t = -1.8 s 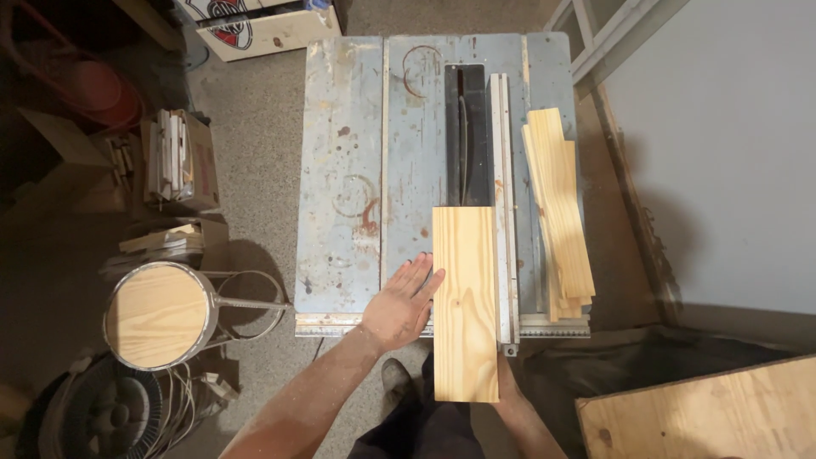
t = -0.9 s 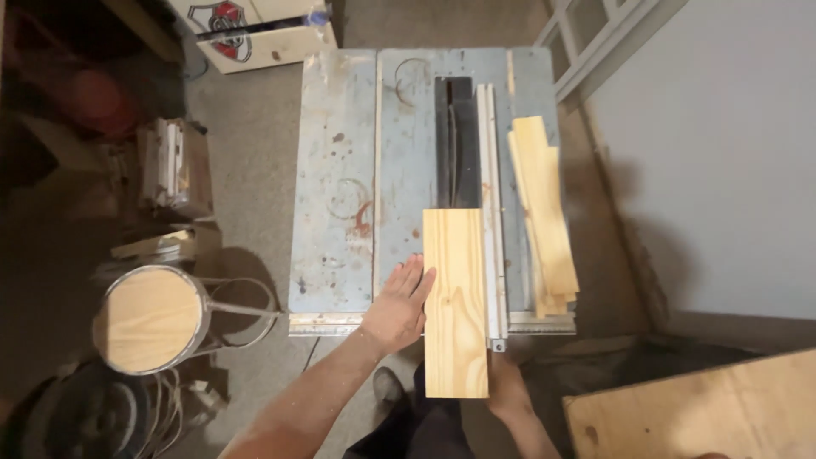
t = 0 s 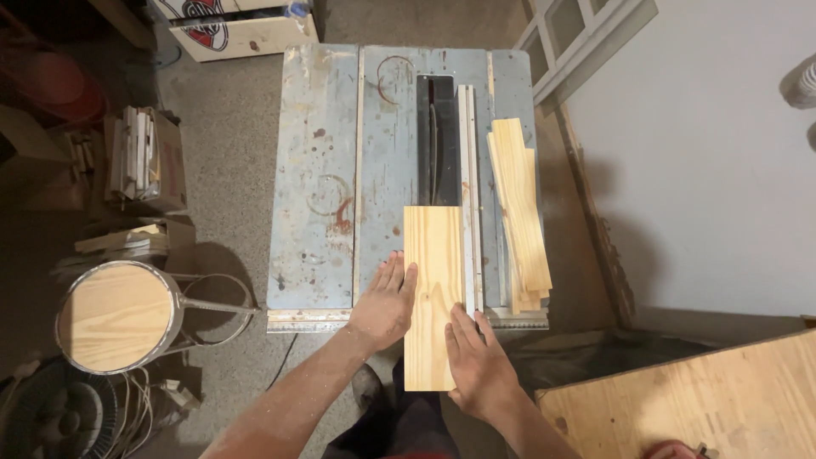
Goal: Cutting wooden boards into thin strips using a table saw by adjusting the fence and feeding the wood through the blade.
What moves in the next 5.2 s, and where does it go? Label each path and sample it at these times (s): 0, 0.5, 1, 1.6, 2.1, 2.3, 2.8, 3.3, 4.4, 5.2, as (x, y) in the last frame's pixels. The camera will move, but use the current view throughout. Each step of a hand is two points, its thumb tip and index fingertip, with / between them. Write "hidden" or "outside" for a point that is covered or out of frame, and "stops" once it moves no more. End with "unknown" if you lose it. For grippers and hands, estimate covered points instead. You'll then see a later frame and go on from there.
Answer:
short pine board: (433, 297) (433, 289) (434, 273) (433, 240) (435, 221) (435, 214) (434, 195) (432, 173) (435, 131) (396, 170)
left hand: (401, 300)/(413, 265) (399, 293)/(414, 257) (410, 364)/(411, 322) (396, 321)/(413, 288) (410, 304)/(415, 267) (411, 297)/(416, 258) (413, 284)/(412, 240) (410, 262)/(411, 218) (410, 216)/(409, 180) (407, 253)/(396, 216)
right hand: (447, 392)/(451, 325) (446, 386)/(450, 316) (448, 367)/(450, 299) (464, 315)/(458, 304) (463, 313)/(459, 300) (463, 306)/(461, 300) (460, 283)/(457, 277) (455, 257)/(454, 259) (450, 204)/(455, 217) (468, 163)/(459, 173)

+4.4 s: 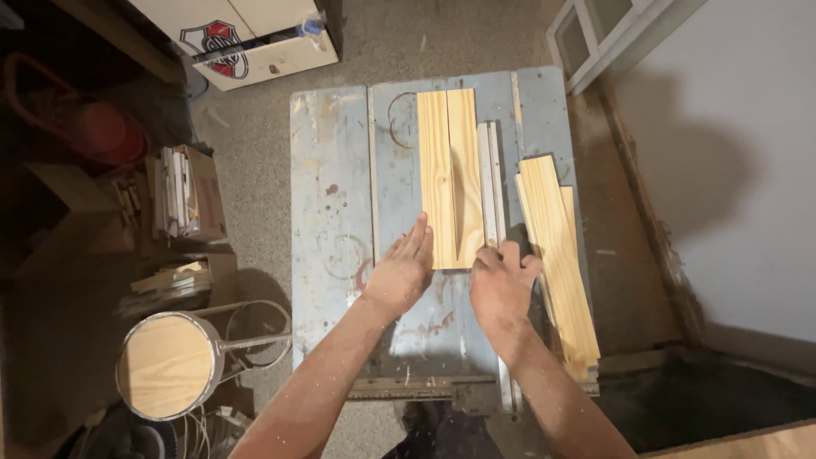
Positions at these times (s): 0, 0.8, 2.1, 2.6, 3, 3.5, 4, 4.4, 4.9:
short pine board: (451, 179) (413, 222) (381, 222) (384, 258) (413, 306) (400, 341) (405, 332) (405, 322) (402, 329)
narrow pine strip: hidden (461, 121) (450, 43) (554, 170) (399, 343) (396, 343) (402, 335) (402, 324) (399, 331)
left hand: (431, 271)/(428, 231) (430, 314)/(416, 272) (410, 310)/(404, 278) (425, 342)/(402, 317) (395, 442)/(396, 405) (414, 353)/(382, 321) (409, 361)/(406, 323) (424, 340)/(407, 318) (422, 346)/(404, 320)
right hand: (473, 264)/(479, 278) (492, 207)/(483, 220) (460, 98)/(485, 92) (548, 274)/(539, 270) (407, 427)/(436, 424) (424, 412)/(437, 397) (572, 318)/(596, 291) (537, 291)/(587, 259) (549, 299)/(575, 278)

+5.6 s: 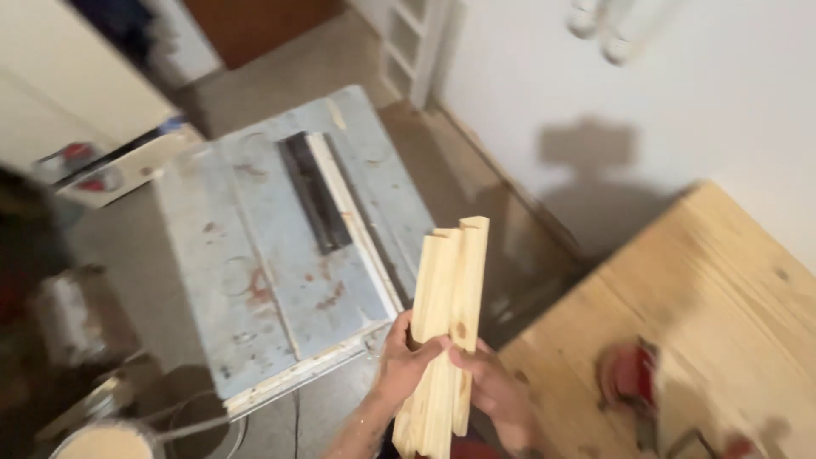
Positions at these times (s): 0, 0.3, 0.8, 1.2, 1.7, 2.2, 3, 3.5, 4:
short pine board: (427, 342) (486, 356) (546, 355) (576, 360) (589, 366) (535, 338) (628, 302) (616, 323) (616, 323)
stack of pine strips: (462, 329) (509, 354) (550, 360) (573, 361) (586, 366) (542, 343) (636, 300) (614, 325) (614, 325)
red miter gauge: (630, 380) (630, 380) (630, 380) (630, 380) (630, 380) (636, 371) (771, 309) hidden hidden
left hand: (447, 338)/(431, 315) (522, 369)/(504, 342) (588, 352)/(553, 327) (603, 350)/(572, 335) (592, 355)/(586, 352) (557, 370)/(562, 327) (623, 319)/(628, 289) (363, 367)/(359, 363) (371, 351)/(364, 346)
right hand: (448, 349)/(429, 333) (515, 372)/(497, 357) (583, 361)/(575, 352) (600, 369)/(594, 354) (608, 356)/(595, 351) (598, 385)/(606, 362) (666, 325)/(688, 310) (414, 389)/(427, 349) (386, 352)/(397, 347)

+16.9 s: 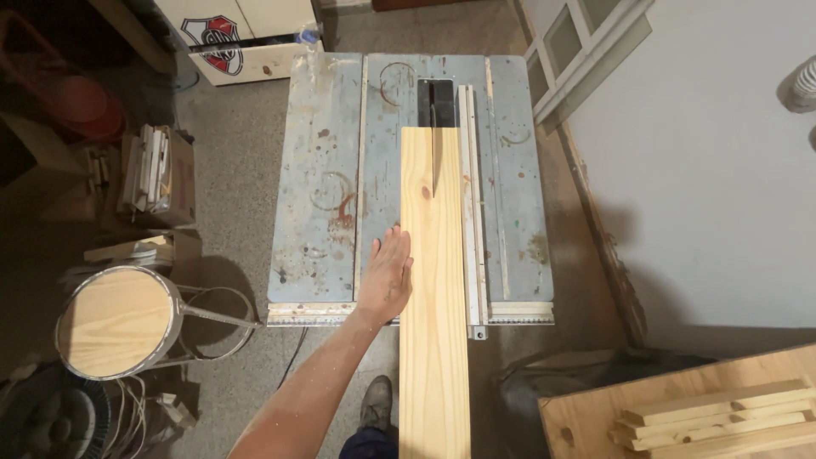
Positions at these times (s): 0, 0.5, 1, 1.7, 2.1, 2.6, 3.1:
long pine board: (433, 303) (433, 290) (432, 262) (432, 224) (432, 208) (433, 193) (432, 167)
left hand: (411, 261)/(406, 232) (409, 261)/(402, 233) (406, 263)/(400, 232) (410, 264)/(400, 232) (417, 401)/(418, 361) (414, 374)/(417, 336) (415, 343)/(417, 305)

